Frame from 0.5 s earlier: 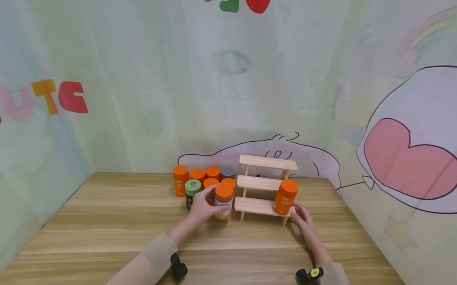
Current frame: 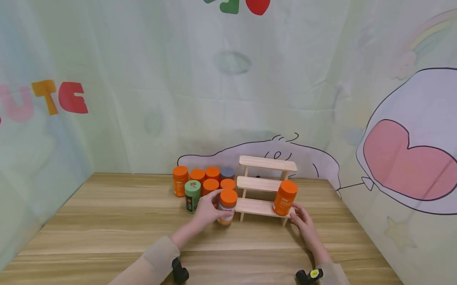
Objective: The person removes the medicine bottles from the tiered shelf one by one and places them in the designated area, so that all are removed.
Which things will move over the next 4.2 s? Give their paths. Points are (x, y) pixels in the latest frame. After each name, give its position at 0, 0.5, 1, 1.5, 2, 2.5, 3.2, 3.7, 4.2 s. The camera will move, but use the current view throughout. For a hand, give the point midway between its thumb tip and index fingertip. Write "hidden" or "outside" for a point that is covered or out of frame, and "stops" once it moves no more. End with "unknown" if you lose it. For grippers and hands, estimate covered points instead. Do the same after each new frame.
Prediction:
left hand: (222, 199) (221, 202) (221, 203) (220, 199) (225, 185) (249, 174) (277, 184) (280, 188) (280, 189)

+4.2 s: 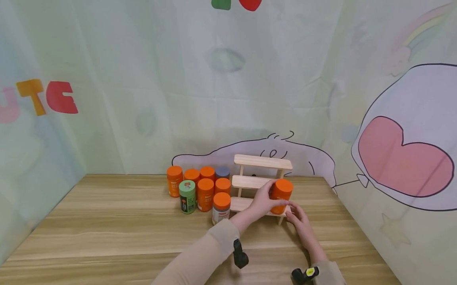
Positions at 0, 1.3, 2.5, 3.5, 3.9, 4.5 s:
orange medicine bottle: (281, 196) (262, 184) (202, 186) (204, 205) (203, 208) (204, 210)
left hand: (275, 188) (257, 175) (196, 177) (198, 197) (198, 200) (197, 202)

